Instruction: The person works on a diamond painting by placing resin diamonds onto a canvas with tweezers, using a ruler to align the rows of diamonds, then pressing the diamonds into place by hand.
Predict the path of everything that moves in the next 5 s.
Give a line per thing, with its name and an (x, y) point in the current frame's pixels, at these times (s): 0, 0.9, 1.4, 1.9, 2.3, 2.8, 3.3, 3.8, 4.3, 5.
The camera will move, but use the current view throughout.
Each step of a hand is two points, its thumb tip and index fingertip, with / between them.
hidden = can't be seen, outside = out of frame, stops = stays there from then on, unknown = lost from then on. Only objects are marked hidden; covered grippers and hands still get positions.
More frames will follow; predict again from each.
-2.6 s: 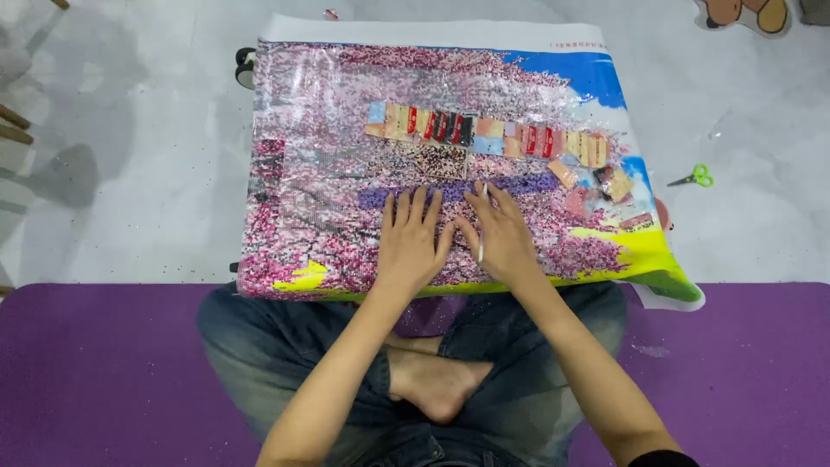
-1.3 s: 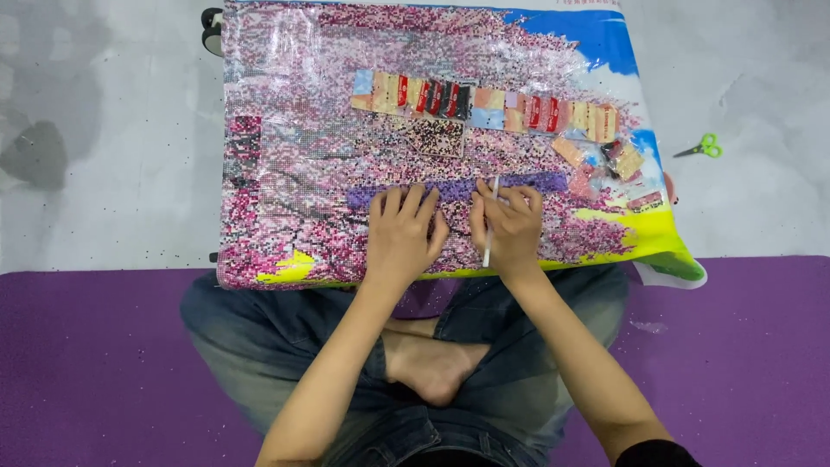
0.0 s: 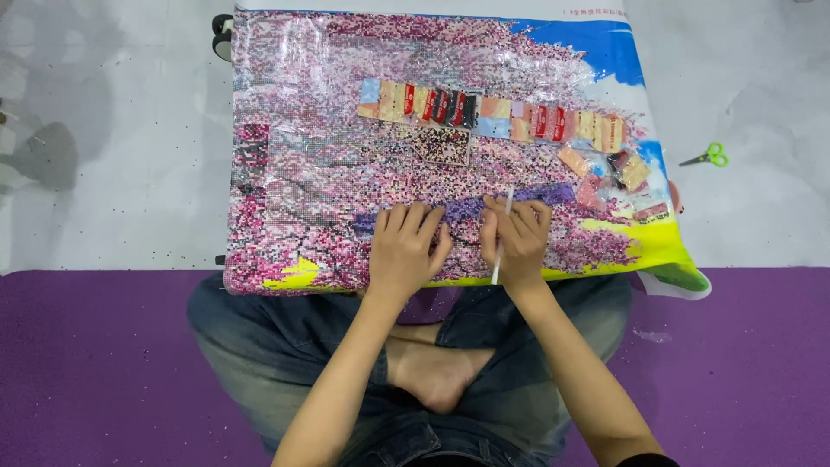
translucent purple ruler: (463, 209) (466, 208) (465, 214) (466, 217) (467, 217) (469, 215) (467, 216) (469, 224) (464, 227) (434, 220)
white diamond pickup pen: (502, 237) (505, 237) (508, 235) (509, 237) (510, 244) (518, 245) (514, 243) (520, 249) (518, 251) (590, 218)
left hand: (446, 222)/(442, 210) (467, 248)/(452, 211) (474, 262)/(455, 211) (472, 257)/(453, 213) (470, 251)/(454, 212) (471, 249)/(455, 211) (467, 245)/(454, 212) (464, 246)/(457, 219) (458, 251)/(452, 226) (360, 246)/(370, 243)
right hand: (490, 207)/(484, 213) (493, 208)/(486, 207) (494, 208)/(487, 210) (496, 210)/(488, 219) (494, 220)/(490, 229) (505, 222)/(490, 220) (499, 222)/(488, 218) (507, 226)/(492, 230) (504, 230)/(489, 236) (560, 174)/(571, 170)

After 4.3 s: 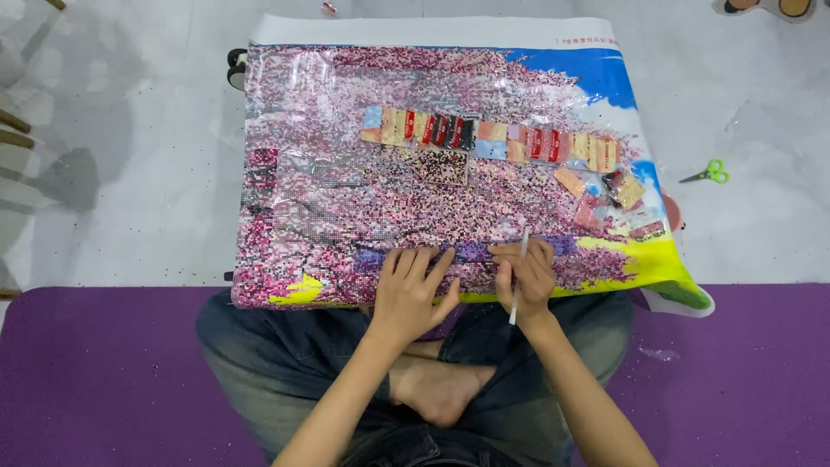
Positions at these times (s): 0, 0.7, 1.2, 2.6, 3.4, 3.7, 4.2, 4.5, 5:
translucent purple ruler: (464, 253) (434, 246) (211, 270) (501, 121) (315, 151) (324, 162) (299, 143) (310, 132) (326, 117)
white diamond pickup pen: (519, 276) (590, 244) (436, 254) (528, 149) (491, 129) (485, 125) (496, 123) (486, 158) (473, 166)
left hand: (459, 277)/(453, 252) (362, 271)/(371, 269) (220, 331)/(234, 321) (529, 133)/(535, 139) (358, 154)/(364, 131) (334, 157)/(359, 160) (368, 156)/(377, 137) (364, 155)/(387, 160) (403, 161)/(401, 151)
right hand: (504, 256)/(490, 261) (559, 201)/(569, 197) (411, 264)/(412, 212) (561, 130)/(546, 148) (468, 115)/(462, 146) (465, 112)/(458, 146) (488, 107)/(467, 140) (471, 138)/(457, 177) (452, 158)/(454, 195)

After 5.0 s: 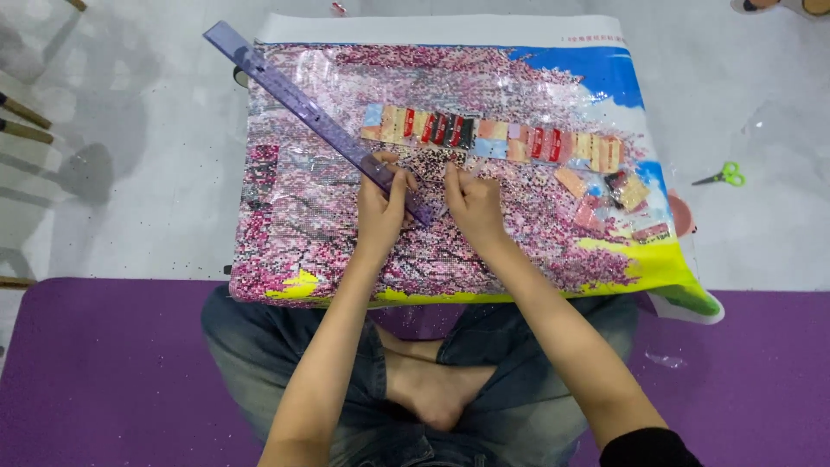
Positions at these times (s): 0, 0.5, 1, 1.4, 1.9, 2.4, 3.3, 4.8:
translucent purple ruler: (322, 125) (325, 125) (312, 125) (299, 132) (293, 149) (299, 125) (334, 124) (336, 122)
white diamond pickup pen: (468, 176) (449, 198) (483, 174) (494, 150) (484, 140) (474, 141) (471, 181) (486, 182)
left hand: (398, 170)/(396, 160) (409, 177)/(400, 161) (401, 181)/(389, 159) (398, 175)/(384, 166) (397, 174)/(379, 177) (377, 169)/(386, 159) (397, 176)/(405, 175) (393, 174)/(403, 174)
right hand: (447, 168)/(448, 205) (426, 189)/(443, 215) (501, 141)/(480, 170) (510, 128)/(481, 141) (462, 127)/(459, 159) (451, 131)/(453, 165) (450, 172)/(449, 210) (475, 163)/(460, 196)

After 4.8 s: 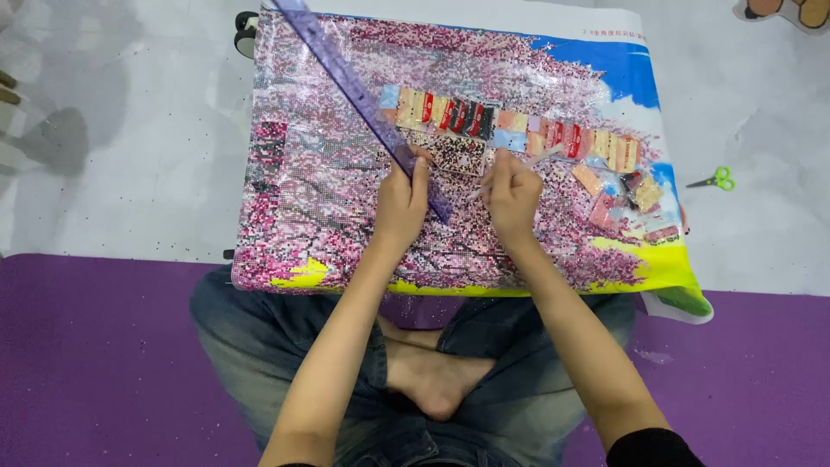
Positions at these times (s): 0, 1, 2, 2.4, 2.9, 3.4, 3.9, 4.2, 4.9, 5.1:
translucent purple ruler: (361, 101) (351, 96) (349, 100) (349, 101) (344, 102) (341, 103) (338, 106) (340, 101) (353, 97) (342, 100)
white diamond pickup pen: (512, 174) (497, 118) (507, 123) (507, 124) (510, 122) (505, 122) (515, 135) (509, 163) (473, 185) (491, 169)
right hand: (503, 154)/(483, 187) (481, 106)/(475, 144) (492, 107)/(480, 140) (491, 109)/(480, 142) (493, 105)/(479, 139) (486, 108)/(478, 140) (513, 111)/(490, 147) (491, 152)/(475, 189) (452, 173)/(460, 196) (468, 163)/(465, 185)

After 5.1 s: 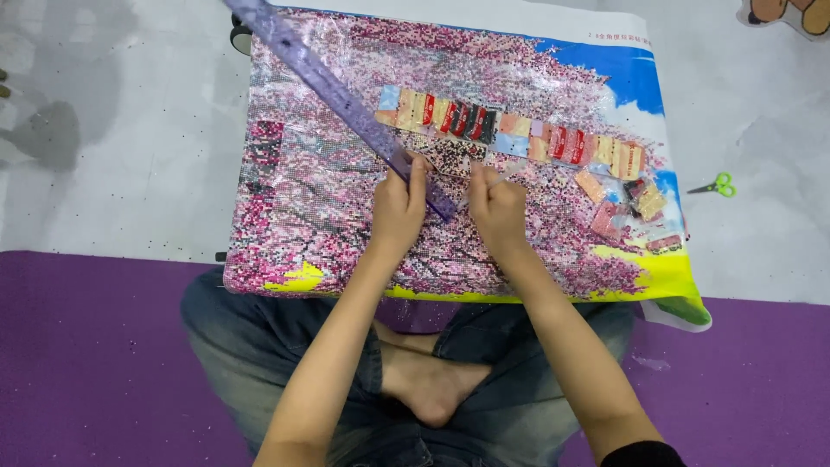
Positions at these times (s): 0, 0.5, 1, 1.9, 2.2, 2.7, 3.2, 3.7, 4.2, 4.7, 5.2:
translucent purple ruler: (342, 101) (314, 111) (360, 81) (303, 136) (308, 134) (311, 131) (340, 104) (353, 98) (332, 113) (315, 125) (316, 123)
white diamond pickup pen: (495, 175) (521, 120) (525, 122) (510, 129) (500, 132) (527, 129) (503, 168) (472, 184) (523, 166) (516, 122) (507, 127)
left hand: (417, 162)/(429, 170) (425, 141)/(426, 142) (453, 133)/(446, 132) (410, 159)/(415, 161) (408, 161)/(416, 162) (410, 161)/(418, 162) (421, 162)/(431, 174) (421, 162)/(432, 175) (422, 159)/(427, 168) stops
right hand: (472, 169)/(468, 191) (527, 92)/(500, 123) (515, 103)/(490, 139) (493, 114)/(481, 148) (480, 120)/(480, 156) (519, 107)/(495, 146) (484, 155)/(470, 196) (454, 177)/(462, 202) (507, 153)/(482, 189) (499, 104)/(481, 141) (487, 112)/(480, 147)

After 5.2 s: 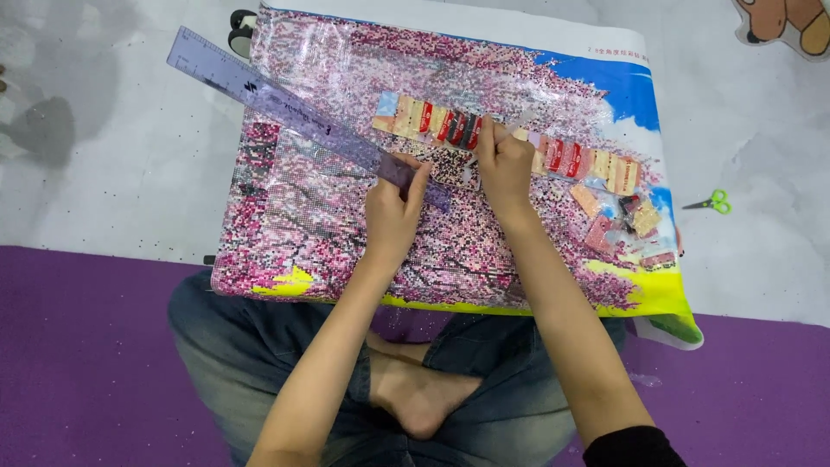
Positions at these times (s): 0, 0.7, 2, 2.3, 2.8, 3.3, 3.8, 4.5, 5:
translucent purple ruler: (311, 123) (312, 120) (313, 120) (310, 119) (307, 120) (370, 113) (368, 112) (324, 112) (353, 109)
white diamond pickup pen: (504, 135) (500, 134) (501, 135) (509, 136) (500, 136) (495, 137) (506, 141) (498, 184) (485, 193)
right hand: (485, 119)/(477, 154) (482, 120)/(474, 152) (487, 120)/(478, 152) (494, 117)/(480, 151) (482, 125)/(477, 153) (475, 126)/(470, 156) (490, 122)/(477, 152) (478, 171)/(468, 208) (461, 181)/(464, 211)

